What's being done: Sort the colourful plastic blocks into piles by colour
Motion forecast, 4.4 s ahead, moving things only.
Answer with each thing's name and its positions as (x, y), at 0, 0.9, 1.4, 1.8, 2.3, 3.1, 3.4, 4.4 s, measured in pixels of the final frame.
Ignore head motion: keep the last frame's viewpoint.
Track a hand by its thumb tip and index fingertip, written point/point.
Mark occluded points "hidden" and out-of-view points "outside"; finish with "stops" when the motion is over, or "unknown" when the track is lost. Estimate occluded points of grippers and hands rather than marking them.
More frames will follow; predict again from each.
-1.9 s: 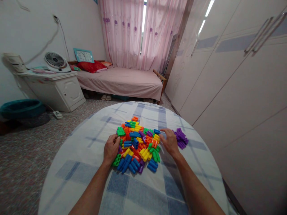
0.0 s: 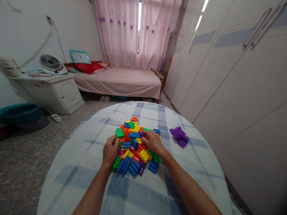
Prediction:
purple block: (143, 135) (141, 137) (173, 134) (184, 140) (183, 144) stops
purple block: hidden hidden (140, 136) (140, 136) (157, 137) (186, 137) stops
right hand: (143, 138)/(142, 133) (144, 141)/(138, 133) (173, 137)/(172, 129) (184, 141)/(185, 135) (149, 137)/(147, 135) (181, 133)/(180, 132) (193, 142)/(192, 140) (165, 143)/(162, 140)

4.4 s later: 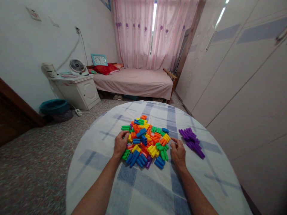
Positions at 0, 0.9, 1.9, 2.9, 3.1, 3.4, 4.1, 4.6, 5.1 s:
orange block: (143, 118) (143, 118) (143, 118) (147, 117) (148, 116) (156, 117) (122, 122) stops
left hand: (128, 133)/(129, 132) (127, 133)/(129, 131) (144, 118)/(142, 120) (147, 120)/(148, 118) (149, 118)/(149, 116) (154, 119)/(156, 116) (124, 123)/(122, 120) (126, 126)/(127, 124) (138, 129)/(141, 129)

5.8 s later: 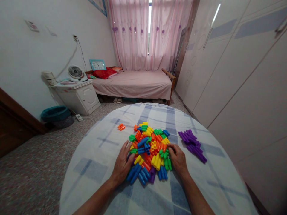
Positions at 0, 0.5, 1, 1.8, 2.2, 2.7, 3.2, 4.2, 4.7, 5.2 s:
orange block: (121, 127) (121, 127) (121, 127) (121, 127) (121, 127) (114, 123) (116, 123) (120, 124) stops
orange block: (136, 128) (136, 128) (136, 128) (136, 128) (132, 126) (121, 127) (122, 126) stops
blue block: (140, 128) (140, 128) (140, 128) (140, 128) (140, 128) (140, 128) (140, 128) (139, 128) (139, 127) (149, 144)
green block: (144, 128) (144, 128) (144, 128) (144, 128) (144, 128) (144, 128) (144, 128) (142, 127) (143, 124) (156, 144)
left hand: (133, 154)/(132, 143) (135, 135)/(134, 130) (127, 128)/(125, 124) (136, 132)/(138, 128) (134, 130)/(136, 127) (122, 128)/(118, 122) (128, 130)/(129, 125) (139, 131)/(142, 125) (143, 129)/(144, 128) (153, 147)/(155, 145)
right hand: (170, 148)/(167, 146) (170, 148)/(167, 146) (170, 148)/(167, 147) (170, 148)/(167, 147) (170, 148)/(167, 147) (170, 148)/(167, 147) (170, 148)/(167, 147) (170, 148)/(167, 147) (172, 147)/(170, 142) (155, 145)/(153, 143)

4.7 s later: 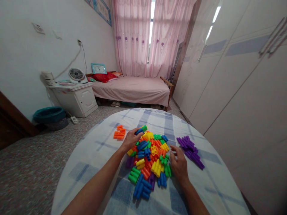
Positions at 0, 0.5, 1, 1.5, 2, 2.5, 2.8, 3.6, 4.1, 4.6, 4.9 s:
blue block: (139, 131) (150, 148) (143, 148) (140, 145) stops
green block: (144, 128) (158, 148) (163, 149) (162, 159) (162, 159) (162, 159) (162, 159) (164, 160) (164, 161) (170, 158) (192, 171)
left hand: (143, 133)/(144, 132) (154, 151)/(155, 150) (146, 151)/(147, 145) (129, 142)/(132, 141) (131, 142)/(134, 142) stops
right hand: (171, 152)/(169, 147) (156, 150)/(154, 148) (163, 149)/(162, 146) (172, 149)/(170, 146) (166, 161)/(167, 153) (167, 161)/(166, 154) (167, 163)/(164, 155) (168, 161)/(165, 154) (168, 161)/(166, 154) (173, 159)/(171, 154) (194, 167)/(191, 162)

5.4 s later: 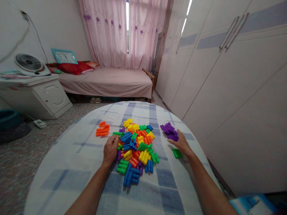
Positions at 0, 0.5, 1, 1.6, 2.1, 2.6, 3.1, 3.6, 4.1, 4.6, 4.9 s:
bunch of purple blocks: (170, 131) (163, 125) (165, 128) stops
green block: (150, 149) (150, 149) (150, 149) (156, 143) (176, 146) stops
green block: (155, 158) (155, 158) (155, 158) (155, 158) (155, 158) (156, 157) (169, 150) (171, 151) stops
green block: (142, 146) (142, 146) (142, 146) (142, 146) (142, 146) (142, 146) (142, 146) (142, 146) (145, 150) (182, 146) (176, 146)
right hand: (169, 139)/(177, 130) (161, 130)/(167, 122) (156, 148)/(155, 139) (157, 146)/(155, 141) (175, 145)/(174, 143) (154, 160)/(150, 152) (166, 148)/(162, 144) (152, 149)/(150, 142) (147, 152)/(145, 148) (181, 143)/(180, 141) (171, 141)/(170, 138)

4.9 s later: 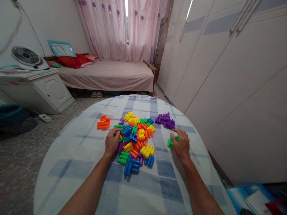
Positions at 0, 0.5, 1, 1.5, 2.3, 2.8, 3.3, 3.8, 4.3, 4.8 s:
green block: (135, 129) (135, 129) (135, 129) (181, 132) (181, 134) stops
yellow block: (148, 150) (148, 150) (148, 150) (148, 150) (148, 150) (147, 146) stops
yellow block: hidden hidden hidden (133, 121) (133, 121) (133, 121) (133, 121) (136, 121) (137, 119) (130, 115)
left hand: (119, 131)/(122, 131) (119, 131)/(122, 131) (119, 131)/(122, 131) (120, 131)/(122, 131) (119, 131)/(122, 131) (119, 131)/(122, 131) (120, 132)/(123, 130) (135, 125)/(138, 117) (135, 121)/(137, 119) (127, 110)/(128, 109)
right hand: (172, 134)/(171, 130) (137, 132)/(134, 127) (138, 131)/(137, 129) (186, 132)/(183, 130) (156, 141)/(154, 137) (144, 150)/(143, 143) (155, 135)/(152, 134) (154, 137)/(151, 135) (153, 137)/(150, 137) (152, 138)/(149, 137)

